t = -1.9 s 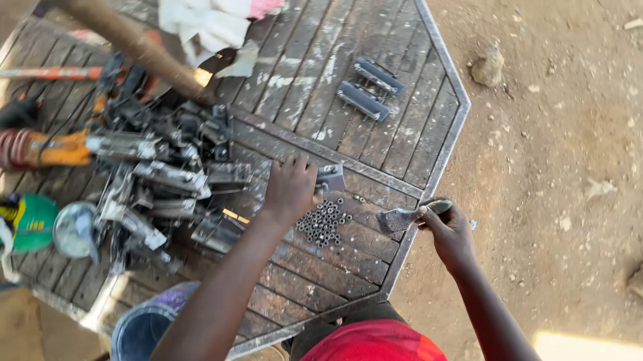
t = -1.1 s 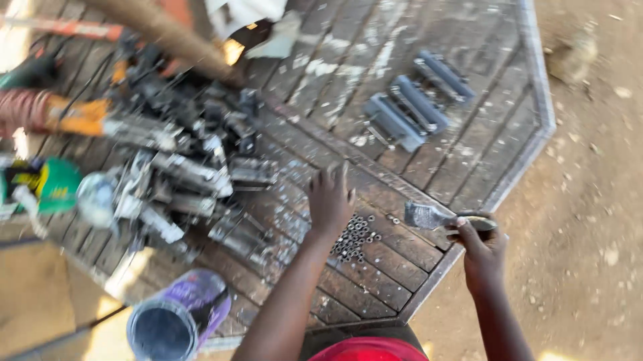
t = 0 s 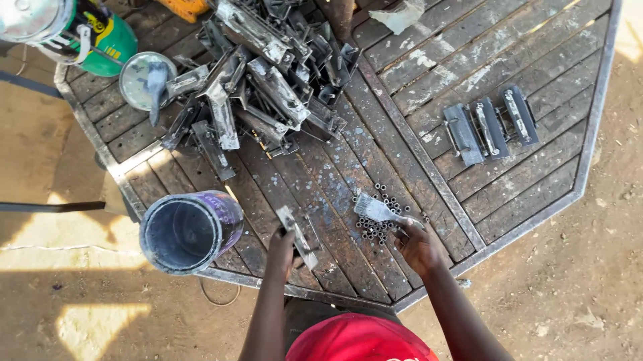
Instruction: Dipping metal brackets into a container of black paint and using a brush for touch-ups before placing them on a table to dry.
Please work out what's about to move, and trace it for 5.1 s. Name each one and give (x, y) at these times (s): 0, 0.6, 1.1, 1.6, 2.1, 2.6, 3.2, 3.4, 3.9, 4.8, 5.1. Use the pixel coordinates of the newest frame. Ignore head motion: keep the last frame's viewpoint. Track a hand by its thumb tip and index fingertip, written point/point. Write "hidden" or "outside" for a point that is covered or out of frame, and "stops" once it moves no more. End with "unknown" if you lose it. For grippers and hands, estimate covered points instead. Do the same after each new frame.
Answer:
paintbrush with gray-coated bristles: (388, 215) (264, 210) (182, 207) stops
metal angle bracket with holes: (296, 238) (282, 278) (246, 296) (256, 284) (281, 271) (270, 270) (282, 258) (280, 250) (287, 254) (294, 260) (291, 253)
U-shaped metal wire clip: hidden hidden hidden hidden hidden hidden (317, 224) (328, 233) hidden hidden hidden
left hand: (294, 229)/(285, 224) (262, 272)/(283, 263) (241, 298)/(240, 303) (261, 278)/(267, 272) (264, 262)/(274, 250) (271, 271)/(269, 249) (289, 253)/(283, 246) (271, 239)/(271, 229) (278, 250)/(284, 240) (278, 257)/(283, 241) (278, 284)/(284, 276)
right hand: (406, 224)/(405, 222) (296, 209)/(293, 195) (220, 204)/(220, 200) (249, 294)/(261, 280) (287, 280)/(292, 273) (278, 283)/(286, 269) (304, 244)/(299, 243) (319, 242)/(319, 234) (281, 273)/(296, 260) (297, 250)/(306, 233) (306, 237)/(307, 230)

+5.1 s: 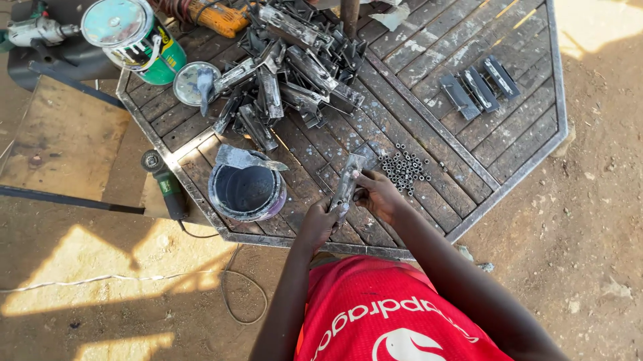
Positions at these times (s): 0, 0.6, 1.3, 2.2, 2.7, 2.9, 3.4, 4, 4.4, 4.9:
paintbrush with gray-coated bristles: (251, 160) (251, 160) (231, 152) (239, 190) (233, 185) (236, 185) (269, 163) (272, 171) (257, 163) (241, 170)
metal angle bracket with holes: (346, 189) (216, 213) (175, 217) (164, 219) (164, 214) (162, 214) (176, 198) (207, 199) (214, 195) (215, 197)
left hand: (342, 206)/(343, 206) (228, 246)/(229, 242) (178, 243)/(185, 241) (166, 240)/(172, 238) (164, 237)/(170, 235) (162, 236)/(167, 234) (172, 223)/(181, 222) (186, 226)/(200, 226) (190, 220)/(203, 219) (193, 218)/(205, 222)
right hand: (356, 176)/(353, 176) (284, 168)/(299, 158) (248, 149)/(239, 138) (238, 189)/(239, 182) (235, 186)/(234, 180) (235, 183)/(236, 177) (274, 158)/(280, 158) (278, 161)/(286, 166) (264, 149)/(272, 153) (245, 160)/(253, 161)

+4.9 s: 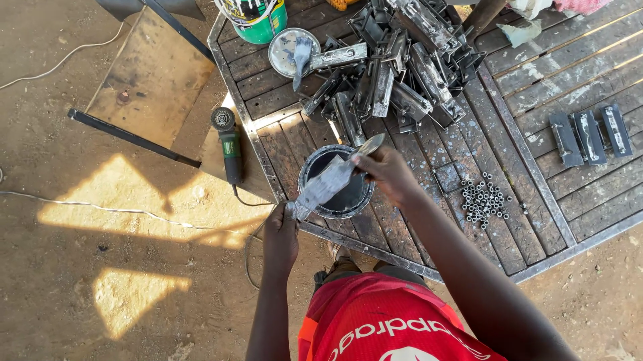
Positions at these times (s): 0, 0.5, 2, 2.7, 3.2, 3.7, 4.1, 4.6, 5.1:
paintbrush with gray-coated bristles: (346, 168) (353, 166) (389, 144) (375, 166) (363, 187) (405, 146) (362, 221) (369, 226) (373, 212)
metal angle bracket with holes: (315, 191) (311, 198) (322, 190) (333, 183) (330, 182) (333, 181) (320, 161) (322, 155) (324, 155)
left hand: (290, 207)/(302, 214) (282, 212)/(295, 219) (292, 209)/(303, 212) (308, 210)/(311, 216) (306, 210)/(315, 215) (309, 209)/(312, 214) (304, 189)/(308, 191) stops
right hand: (357, 161)/(359, 162) (367, 160)/(367, 161) (397, 140)/(399, 141) (386, 160)/(387, 150) (370, 203)/(370, 199) (409, 153)/(414, 145) (368, 235)/(373, 228) (371, 239)/(379, 237) (378, 229)/(386, 227)

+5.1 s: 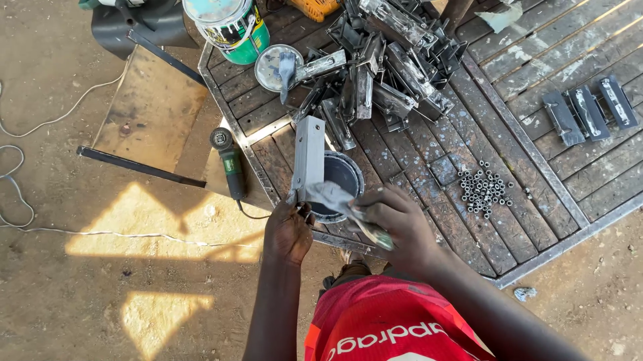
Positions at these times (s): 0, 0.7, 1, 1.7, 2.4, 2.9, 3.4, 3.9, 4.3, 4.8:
paintbrush with gray-coated bristles: (349, 210) (404, 110) (394, 145) (401, 126) (408, 140) (412, 142) (384, 162) (340, 181) (361, 173) (397, 143)
metal angle bracket with holes: (308, 160) (326, 179) (321, 183) (323, 192) (259, 193) (243, 188) (262, 256) (313, 202) (320, 188) (316, 185)
left hand: (295, 198)/(296, 197) (301, 206)/(304, 204) (298, 199)/(303, 211) (293, 212)/(298, 218) (243, 201)/(238, 205) (209, 194)/(199, 181) (237, 285)/(243, 281) (295, 221)/(301, 223) (295, 211)/(301, 214) (291, 210)/(295, 210)
right hand: (355, 226)/(362, 223) (406, 109)/(410, 106) (406, 135)/(407, 138) (408, 121)/(414, 122) (417, 133)/(423, 136) (422, 135)/(425, 141) (394, 154)/(395, 154) (343, 176)/(352, 182) (362, 184)/(366, 183) (401, 151)/(404, 149)

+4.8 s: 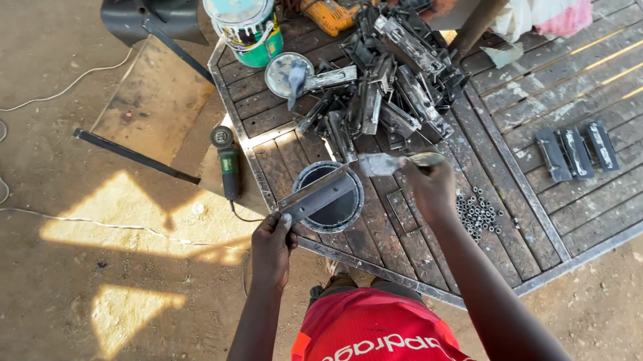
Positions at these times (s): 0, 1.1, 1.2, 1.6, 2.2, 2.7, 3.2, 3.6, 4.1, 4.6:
paintbrush with gray-coated bristles: (400, 162) (366, 176) (368, 176) (347, 185) (352, 176) (404, 148) (424, 138) (405, 158) (400, 156) (402, 167)
metal angle bracket with holes: (315, 195) (323, 185) (322, 183) (325, 178) (316, 182) (307, 181) (310, 180) (308, 182) (307, 185) (298, 170)
left hand: (288, 217)/(292, 217) (302, 206)/(302, 208) (300, 206)/(300, 208) (298, 201)/(301, 204) (292, 205)/(291, 206) (280, 209)/(277, 211) (278, 201)/(274, 206) (277, 202)/(272, 202) (272, 198)/(269, 197) (265, 190)/(265, 187)
right hand: (403, 171)/(406, 169) (365, 185)/(374, 179) (370, 185)/(377, 184) (345, 195)/(359, 188) (351, 187)/(357, 191) (406, 155)/(419, 153) (443, 136)/(444, 141) (424, 153)/(418, 159) (419, 147)/(412, 155) (417, 159)/(415, 166)

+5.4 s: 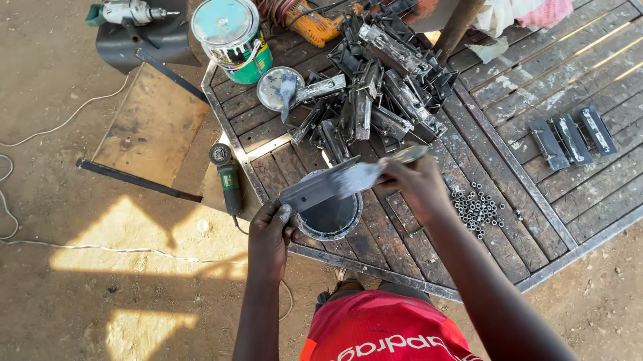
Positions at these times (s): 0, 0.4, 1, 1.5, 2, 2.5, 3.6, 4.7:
paintbrush with gray-coated bristles: (379, 169) (398, 170) (401, 172) (342, 178) (375, 166) (425, 138) (455, 152) (412, 188)
metal angle bracket with holes: (320, 186) (322, 185) (315, 184) (328, 172) (317, 171) (320, 175) (328, 203) (338, 216)
left hand: (288, 208)/(293, 204) (290, 206)/(292, 206) (288, 205)/(291, 205) (296, 194)/(300, 196) (290, 198)/(291, 198) (288, 201)/(289, 201) (278, 212)/(285, 206) (302, 226)/(315, 216)
right hand: (385, 162)/(390, 159) (405, 167)/(413, 162) (403, 178)/(410, 170) (356, 191)/(361, 179) (379, 177)/(392, 161) (433, 143)/(441, 139) (464, 147)/(468, 151) (430, 179)/(433, 177)

